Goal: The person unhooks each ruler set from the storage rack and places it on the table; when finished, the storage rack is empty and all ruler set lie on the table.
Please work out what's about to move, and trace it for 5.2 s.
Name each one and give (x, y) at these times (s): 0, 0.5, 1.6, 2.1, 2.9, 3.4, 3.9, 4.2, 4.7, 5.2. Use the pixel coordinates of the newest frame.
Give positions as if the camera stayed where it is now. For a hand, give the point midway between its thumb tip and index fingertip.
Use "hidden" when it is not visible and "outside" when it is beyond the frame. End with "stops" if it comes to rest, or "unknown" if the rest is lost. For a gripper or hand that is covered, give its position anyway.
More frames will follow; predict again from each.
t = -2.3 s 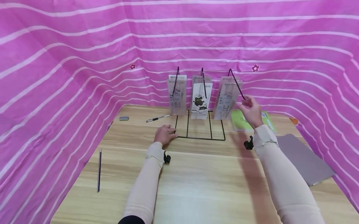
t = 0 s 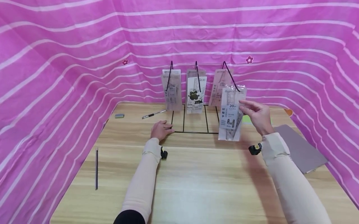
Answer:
clear ruler set packet with pale label: (232, 114) (236, 125) (241, 160) (241, 163) stops
pink ruler set packet: (219, 87) (219, 87) (219, 87) (219, 87) (219, 87) (219, 87) (219, 89) (219, 90) (219, 93) (226, 99)
right hand: (239, 104) (243, 114) (242, 146) (242, 152) (243, 116) (234, 90) (228, 84) (228, 83) (227, 84) (232, 87)

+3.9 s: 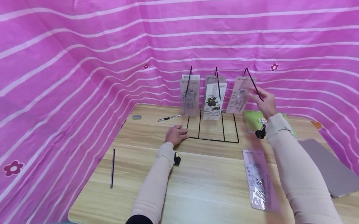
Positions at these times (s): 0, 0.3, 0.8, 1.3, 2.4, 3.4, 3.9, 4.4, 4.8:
pink ruler set packet: (240, 95) (240, 96) (240, 100) (247, 106) (255, 122) (256, 139) (244, 166) (237, 171) (235, 173)
right hand: (249, 91) (249, 89) (248, 90) (253, 94) (262, 108) (262, 124) (243, 147) (238, 154) (237, 157)

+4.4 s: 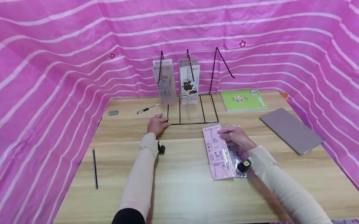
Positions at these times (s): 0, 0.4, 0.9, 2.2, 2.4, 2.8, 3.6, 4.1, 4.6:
pink ruler set packet: (218, 152) (217, 154) (217, 155) (217, 157) stops
right hand: (218, 136) (217, 138) (216, 140) (216, 142) (216, 143) (217, 142) (210, 107) (201, 84) (194, 78)

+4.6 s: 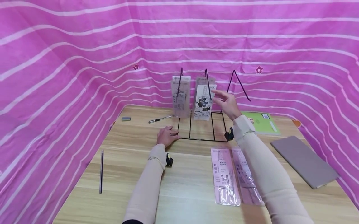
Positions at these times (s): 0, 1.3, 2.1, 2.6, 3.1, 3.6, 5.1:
white ruler set with black cats: (204, 102) (211, 121) (213, 143) (206, 165) (203, 171) (202, 176) (203, 184)
right hand: (211, 94) (215, 107) (217, 125) (206, 142) (204, 150) (204, 156) (209, 91)

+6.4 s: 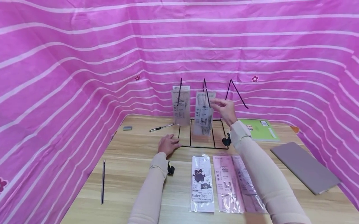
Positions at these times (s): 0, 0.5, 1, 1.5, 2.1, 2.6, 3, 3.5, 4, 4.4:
translucent gray ruler set packet: (204, 114) (207, 120) (208, 126) (210, 132) (210, 139) (198, 159) (187, 173) (183, 180) stops
right hand: (209, 102) (211, 107) (213, 112) (215, 118) (216, 124) (203, 140) (192, 154) (188, 163) stops

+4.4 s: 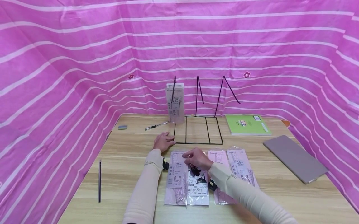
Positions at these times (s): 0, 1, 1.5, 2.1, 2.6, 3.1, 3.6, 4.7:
translucent gray ruler set packet: (176, 106) (176, 106) (176, 106) (176, 106) (176, 106) (178, 108) (175, 115) (172, 132)
left hand: (173, 140) (173, 139) (173, 138) (166, 111) (167, 100) (169, 100) (167, 101) (162, 117)
right hand: (182, 160) (217, 136) (218, 139) stops

